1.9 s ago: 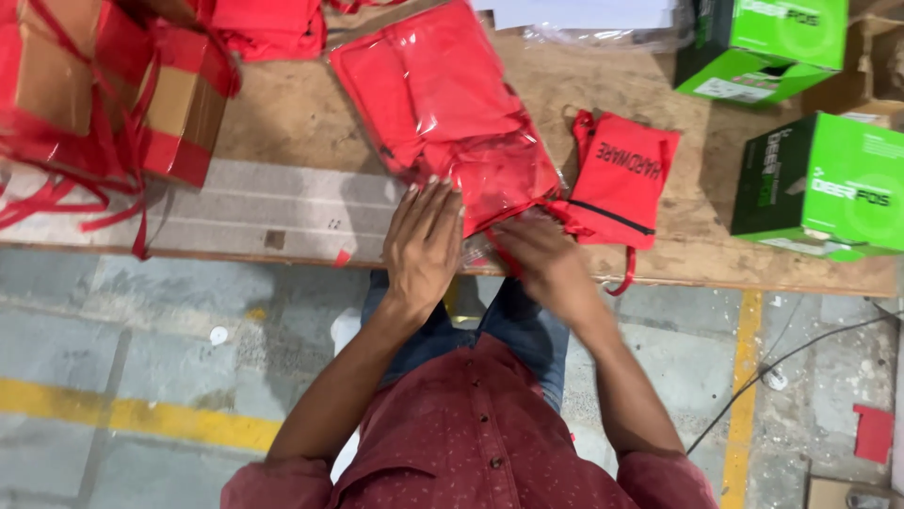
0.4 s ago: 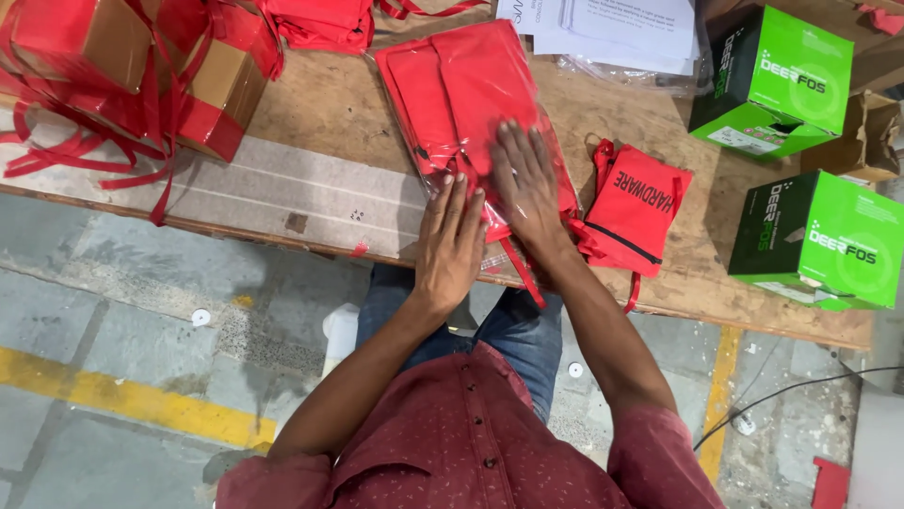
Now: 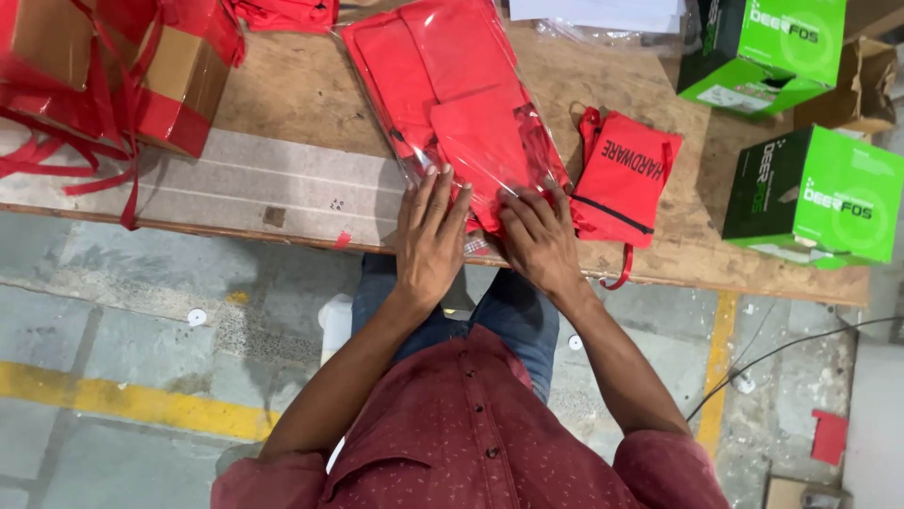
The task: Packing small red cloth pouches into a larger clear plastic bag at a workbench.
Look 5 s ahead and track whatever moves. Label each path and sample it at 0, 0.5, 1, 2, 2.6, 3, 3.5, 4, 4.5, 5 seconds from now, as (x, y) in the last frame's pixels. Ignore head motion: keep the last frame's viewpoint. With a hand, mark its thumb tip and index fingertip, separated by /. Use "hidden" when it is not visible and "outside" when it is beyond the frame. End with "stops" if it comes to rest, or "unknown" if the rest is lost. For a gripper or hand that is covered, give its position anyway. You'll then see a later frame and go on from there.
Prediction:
clear plastic bag of red pouches: (455, 116) (464, 120) (456, 119) (459, 129) (468, 151) (465, 145) (463, 142) (467, 145) (471, 146) (457, 137)
plain red cloth pouch: (483, 148) (492, 156) (540, 227) (638, 165) (638, 186) stops
left hand: (465, 219)/(465, 183) (474, 191)/(473, 166) (467, 204)/(470, 169) (496, 135)/(486, 86) (502, 219)/(502, 174) (462, 241)/(476, 206) (459, 240)/(469, 228) (459, 241)/(485, 204) (486, 221)/(493, 198) (484, 215)/(489, 199)
right hand: (493, 236)/(504, 209) (496, 221)/(537, 179) (573, 230)/(592, 196) (605, 185)/(638, 153) (503, 238)/(513, 189) (508, 226)/(522, 180) (489, 234)/(490, 210) (505, 234)/(505, 208) (518, 243)/(522, 222) (502, 230)/(500, 216)

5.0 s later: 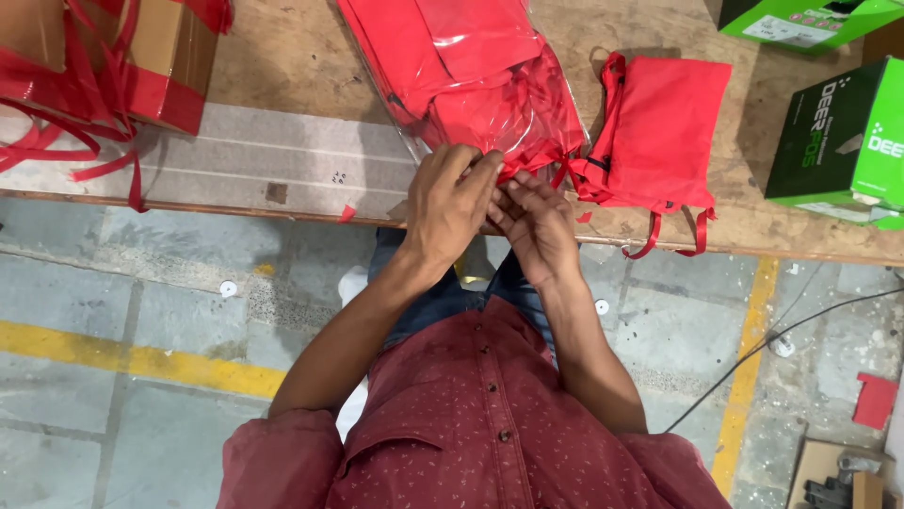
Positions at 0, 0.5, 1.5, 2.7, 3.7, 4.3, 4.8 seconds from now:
clear plastic bag of red pouches: (463, 85) (479, 71) (477, 77) (477, 77) (475, 83) (439, 122) (442, 114)
bunch of red cloth pouches: (492, 124) (513, 113) (508, 117) (553, 194) (694, 109) (678, 112) (678, 112)
left hand: (494, 173)/(499, 155) (486, 196)/(513, 154) (496, 177)/(499, 157) (498, 182)/(502, 162) (451, 191)/(433, 135) (373, 221)/(365, 188) (426, 199)/(437, 175)
right hand: (518, 188)/(515, 173) (525, 181)/(530, 169) (538, 170)/(537, 161) (541, 211)/(556, 182) (741, 128)/(739, 109) (536, 153)/(551, 92) (486, 282)/(481, 254)

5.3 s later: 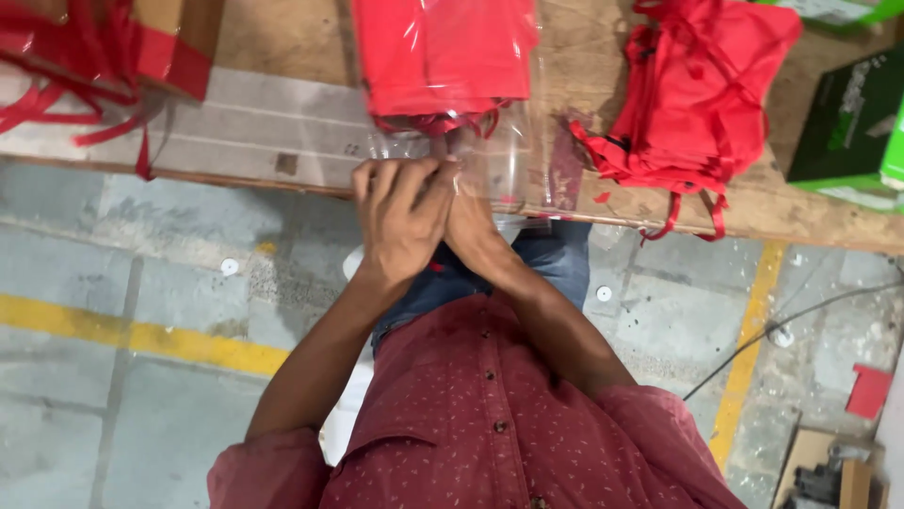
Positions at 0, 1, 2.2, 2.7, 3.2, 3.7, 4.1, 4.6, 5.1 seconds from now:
clear plastic bag of red pouches: (449, 92) (448, 106) (451, 102) (461, 98) (464, 107) (453, 99) (461, 89) (466, 94) (474, 86)
left hand: (446, 187)/(450, 160) (458, 186)/(456, 173) (448, 189)/(450, 173) (458, 197)/(455, 182) (469, 200)/(467, 183) (462, 209)/(462, 194) (467, 197)/(459, 190) stops
right hand: (425, 170)/(441, 137) (445, 287)/(444, 258) (431, 233)/(439, 191) (435, 242)/(445, 191) (429, 222)/(426, 193) (457, 210)/(452, 176) (456, 244)/(464, 196) (450, 232)/(470, 179) (520, 263)/(512, 235)

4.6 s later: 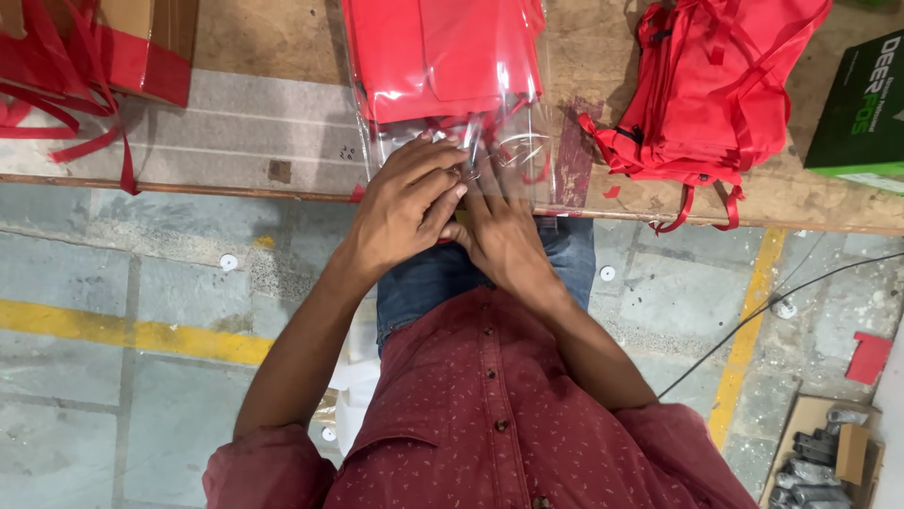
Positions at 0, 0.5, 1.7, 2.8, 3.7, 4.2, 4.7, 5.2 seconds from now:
clear plastic bag of red pouches: (452, 88) (454, 81) (445, 84) (466, 70) (434, 74) stops
bunch of red cloth pouches: (727, 82) (727, 82) (711, 60) (717, 81) (595, 316) (466, 213) (503, 185) (572, 269)
small stack of red cloth pouches: hidden hidden hidden hidden (720, 60) (690, 41) (828, 96) hidden
left hand: (462, 191)/(455, 181) (462, 186)/(455, 180) (461, 177)/(458, 162) (511, 217)/(502, 145) (551, 321)/(553, 286) (445, 244)/(421, 183) (495, 197)/(456, 146) (560, 276)/(559, 237)
right hand: (447, 225)/(464, 170) (519, 257)/(510, 229) (727, 62)/(790, 46) (719, 83)/(726, 42) (775, 139)/(830, 114) (707, 50)/(754, 36) (819, 111)/(854, 72) (588, 261)/(603, 210)

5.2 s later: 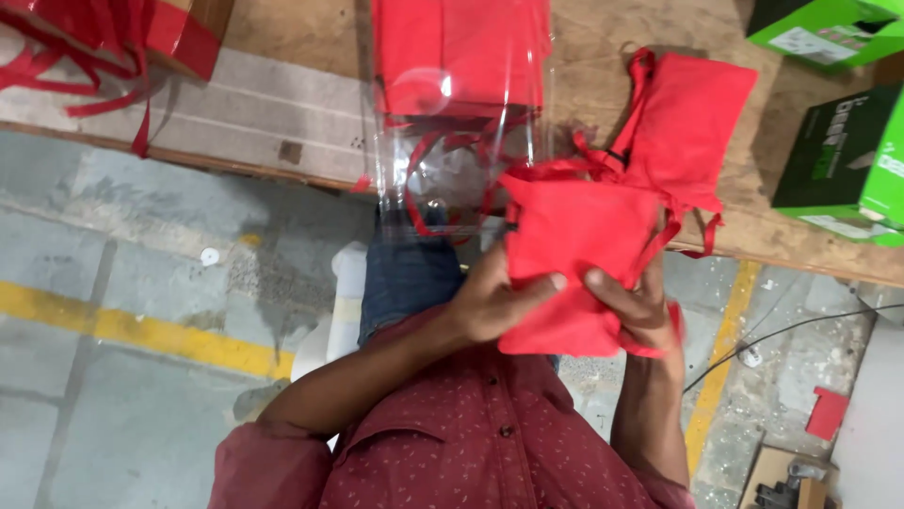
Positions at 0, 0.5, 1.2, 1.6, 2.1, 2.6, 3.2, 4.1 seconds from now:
clear plastic bag of red pouches: (459, 99) (459, 99) (471, 93) (482, 73) (475, 70) (469, 90) (454, 103) (463, 104)
bunch of red cloth pouches: (579, 266) (555, 316) (506, 229) (485, 182) (486, 118) (485, 82) (499, 80) (496, 73)
left hand: (559, 280)/(559, 246) (437, 187)/(455, 147) (438, 163)/(448, 145) (453, 175)/(461, 161) (463, 188)/(475, 172) (469, 224)/(475, 213) (431, 205)/(423, 182) (434, 228)/(428, 227)
right hand: (584, 271)/(600, 226) (554, 312)/(547, 283) (509, 234)/(501, 206) (499, 173)/(491, 154) (510, 109)/(515, 83) (527, 55)/(509, 50) (503, 143)/(529, 102) (515, 130)/(540, 99)

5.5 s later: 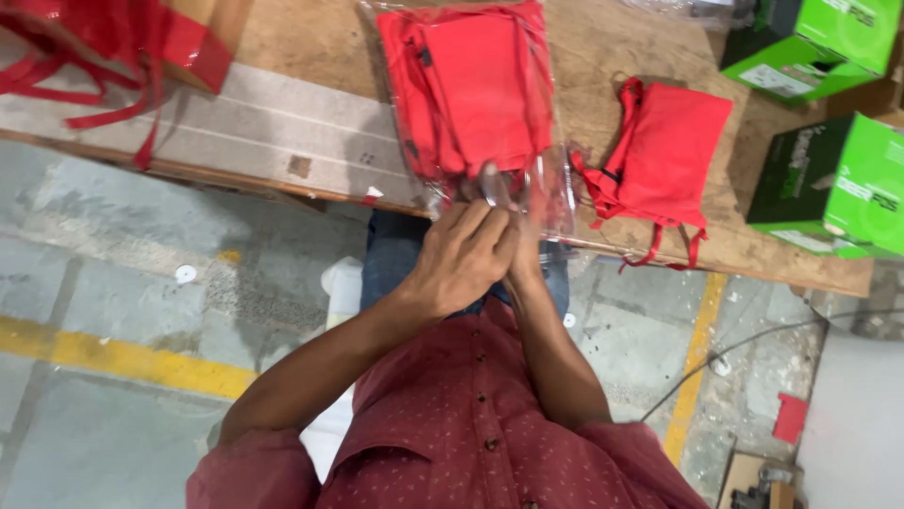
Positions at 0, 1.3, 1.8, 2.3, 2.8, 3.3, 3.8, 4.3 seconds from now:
clear plastic bag of red pouches: (477, 116) (482, 102) (518, 109) (498, 116) (493, 126) (493, 114) (499, 123) (501, 122)
plain red cloth pouch: (672, 153) (672, 153) (672, 153) (663, 148) (637, 263) (524, 235) (501, 288) (532, 295)
left hand: (500, 241)/(507, 218) (499, 251)/(506, 236) (503, 229)/(525, 208) (494, 238)/(519, 207) (512, 222)/(527, 204) (510, 236)/(528, 207) (490, 224)/(514, 197) (498, 224)/(527, 192)
right hand: (492, 172)/(510, 160) (452, 171)/(490, 121) (678, 191)/(712, 196) (656, 170)/(695, 172) (645, 285)/(665, 244) (530, 259)/(544, 224) (518, 302)/(517, 282) (546, 318)/(545, 297)

